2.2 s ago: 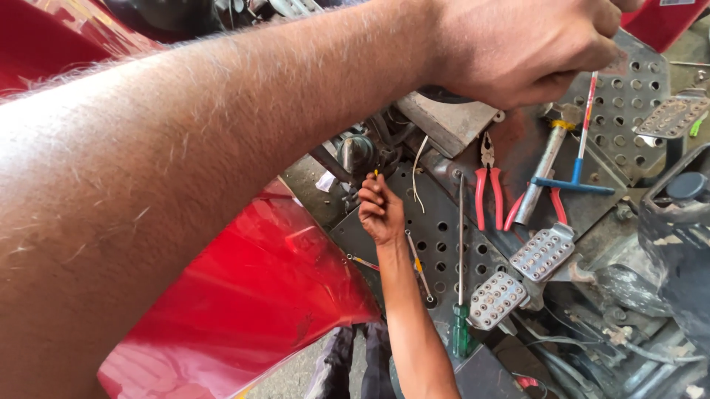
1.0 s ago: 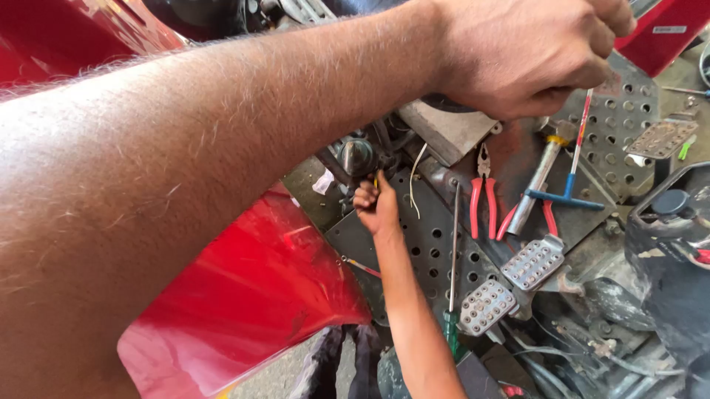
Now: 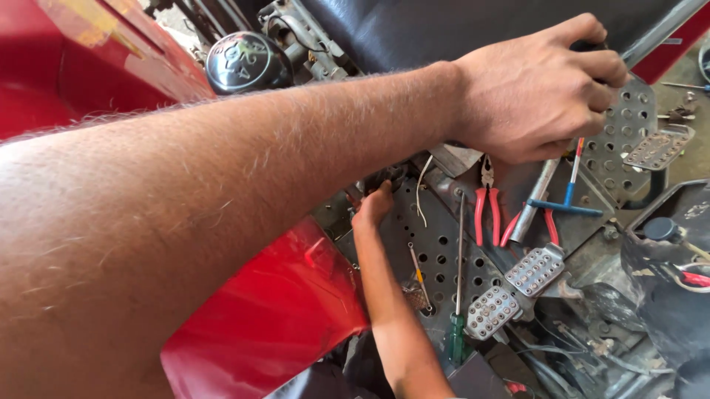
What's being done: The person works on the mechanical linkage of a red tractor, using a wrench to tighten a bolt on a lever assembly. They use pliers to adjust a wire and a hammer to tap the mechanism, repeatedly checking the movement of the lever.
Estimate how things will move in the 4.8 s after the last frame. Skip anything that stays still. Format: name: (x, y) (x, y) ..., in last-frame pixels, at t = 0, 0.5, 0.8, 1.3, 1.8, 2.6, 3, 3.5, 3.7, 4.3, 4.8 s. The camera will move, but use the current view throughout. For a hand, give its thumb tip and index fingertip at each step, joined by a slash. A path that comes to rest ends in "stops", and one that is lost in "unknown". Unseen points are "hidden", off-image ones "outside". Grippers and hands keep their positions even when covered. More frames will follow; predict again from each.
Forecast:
left hand: (562, 148)/(581, 125) (556, 155)/(572, 130) (557, 146)/(576, 127) (560, 148)/(573, 128) (552, 147)/(567, 125) (549, 118)/(569, 51) (421, 271)/(410, 251) (421, 282)/(407, 256) (424, 283)/(408, 256) stops
right hand: (389, 180)/(376, 175) (383, 184)/(369, 180) (392, 188)/(390, 195) (389, 183)/(388, 177) (387, 185)/(388, 186) (398, 174)/(397, 172) (394, 188)/(392, 186) (380, 197)/(383, 193) (382, 202)/(385, 197) (361, 199)/(370, 202) (390, 210)/(389, 206)

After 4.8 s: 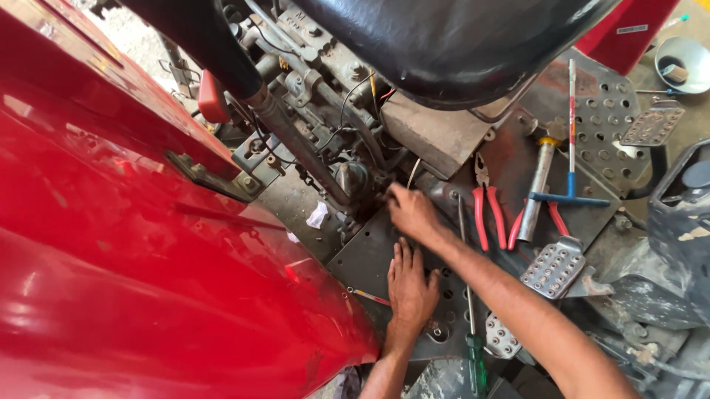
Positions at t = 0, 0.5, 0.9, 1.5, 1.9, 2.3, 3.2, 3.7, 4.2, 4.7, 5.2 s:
long screwdriver with green handle: (469, 301) (469, 301) (469, 301) (469, 301) (469, 301) (469, 301) (448, 302) (493, 325) (511, 398) (506, 392) outside
short spanner with yellow band: hidden (381, 186) (382, 185) (380, 187) (390, 192) (396, 195) (395, 192) (389, 188) stops
left hand: (436, 273)/(414, 243) (436, 270)/(414, 241) (438, 269)/(415, 239) (390, 206)/(382, 196) (389, 194)/(390, 189) (387, 194)/(388, 188) (387, 191)/(388, 186) (381, 187)/(381, 181) stops
right hand: (389, 201)/(388, 198) (387, 190)/(385, 185) (383, 187)/(385, 185) (379, 189)/(379, 182) (402, 193)/(406, 187) (526, 183)/(548, 164) (433, 236)/(437, 241) (492, 347)/(482, 321) outside/(509, 395) outside (471, 200)/(494, 185)

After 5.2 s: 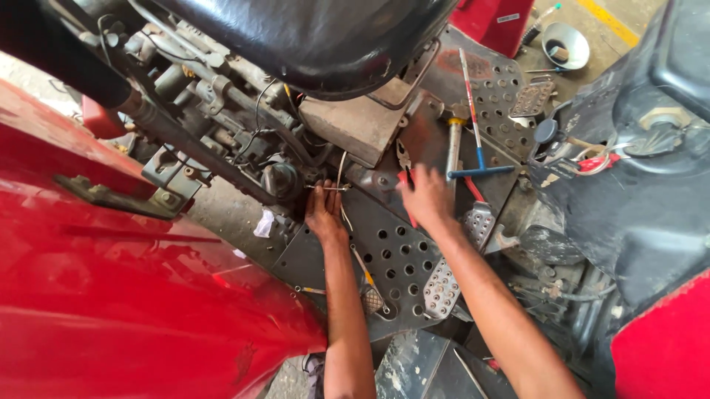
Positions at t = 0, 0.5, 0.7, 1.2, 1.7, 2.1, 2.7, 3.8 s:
hammer with steel handle and yellow collar: (453, 155) (452, 157) (460, 141) (447, 177) (469, 142) (397, 240) (371, 226) (379, 224)
right hand: (403, 186)/(421, 168) (444, 160)/(467, 150) (457, 148)/(461, 147) (465, 169)/(440, 166) (492, 151)/(473, 141) (401, 246)/(393, 234) (370, 229)/(373, 206) (378, 231)/(382, 205)

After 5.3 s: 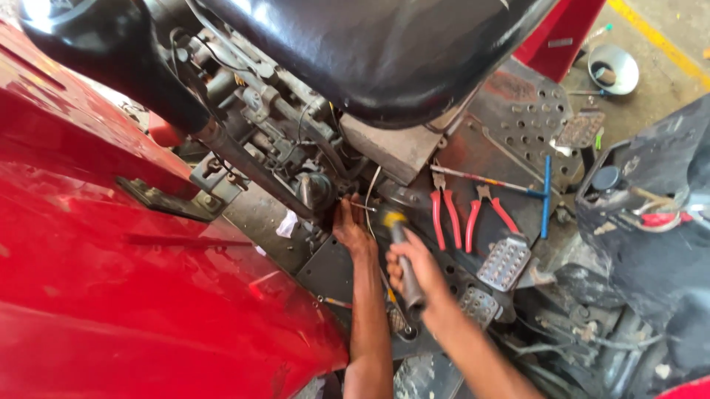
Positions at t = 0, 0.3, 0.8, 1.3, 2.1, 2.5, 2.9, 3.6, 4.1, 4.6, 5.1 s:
hammer with steel handle and yellow collar: (402, 250) (408, 254) (391, 249) (406, 243) (489, 201) (469, 202) (456, 207) stops
short spanner with yellow band: (358, 205) (357, 207) (353, 199) (358, 201) (359, 203) (360, 205) (349, 211) (349, 205) (348, 204) (346, 206) (345, 211)
left hand: (346, 205)/(345, 200) (344, 203)/(344, 198) (345, 205)/(346, 198) (344, 203)/(345, 196) (345, 202)/(361, 200) (344, 202)/(362, 203) (340, 212)/(352, 206) (343, 245)/(345, 239) stops
right hand: (399, 245)/(395, 227) (398, 250)/(395, 230) (391, 255)/(385, 226) (404, 236)/(399, 228) (477, 212)/(498, 176) (462, 213)/(480, 181) (368, 212)/(370, 206) (341, 184)/(321, 201) (338, 198)/(330, 189) (338, 196)/(333, 204) (332, 187)/(319, 199)

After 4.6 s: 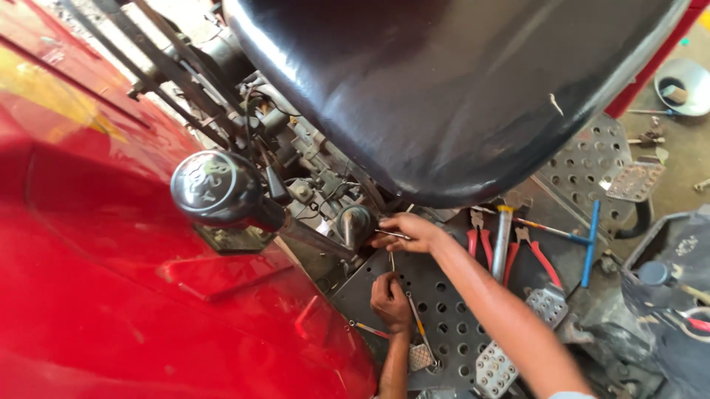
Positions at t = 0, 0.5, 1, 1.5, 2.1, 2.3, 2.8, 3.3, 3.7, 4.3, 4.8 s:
short spanner with yellow band: (392, 234) (389, 237) (384, 235) (378, 243) (370, 254) (372, 255) (378, 259) (387, 232) (385, 234) (389, 238) hidden
right hand: (384, 224)/(378, 231) (378, 213)/(364, 224) (379, 211)/(368, 221) (378, 243)/(377, 251) (367, 242)/(361, 247) (366, 242)/(361, 246) (376, 245)/(374, 249) (401, 239)/(394, 229) (389, 240)/(394, 240) (389, 239)/(396, 240) (430, 278)/(431, 274)

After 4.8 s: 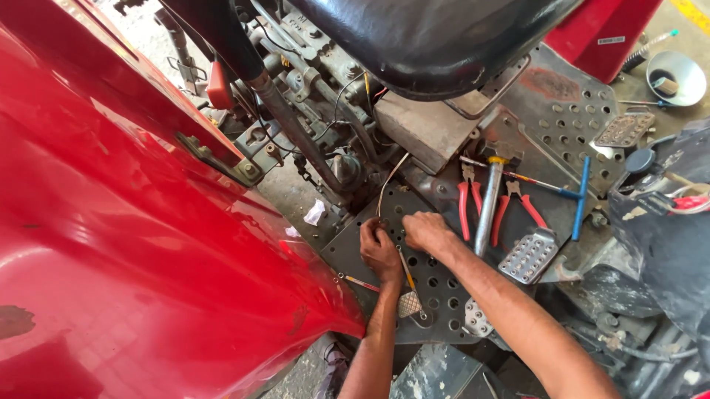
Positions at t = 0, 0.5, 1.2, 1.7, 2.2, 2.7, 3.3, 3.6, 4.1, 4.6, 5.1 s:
hammer with steel handle and yellow collar: (489, 201) (489, 201) (489, 201) (489, 201) (489, 201) (489, 201) (489, 201) (489, 201) (505, 185) stops
slim spanner with red band: (362, 284) (362, 284) (362, 284) (362, 284) (362, 284) (362, 284) (362, 284) hidden hidden hidden (401, 230)
left hand: (377, 230)/(376, 220) (380, 233)/(378, 223) (408, 265)/(406, 244) (397, 249)/(395, 232) (389, 229)/(382, 217) (376, 233)/(373, 218) (378, 235)/(376, 222) (377, 235)/(375, 223) (380, 233)/(378, 222) (375, 236)/(370, 220) (373, 232)/(370, 218)
right hand: (413, 233)/(414, 231) (385, 209)/(394, 195) (408, 241)/(416, 230) (387, 198)/(401, 171) (357, 176)/(376, 143) (364, 181)/(380, 150) (489, 170)/(518, 154) (482, 173)/(514, 153) (484, 166)/(493, 159) (377, 266)/(381, 260) (399, 227)/(393, 221)

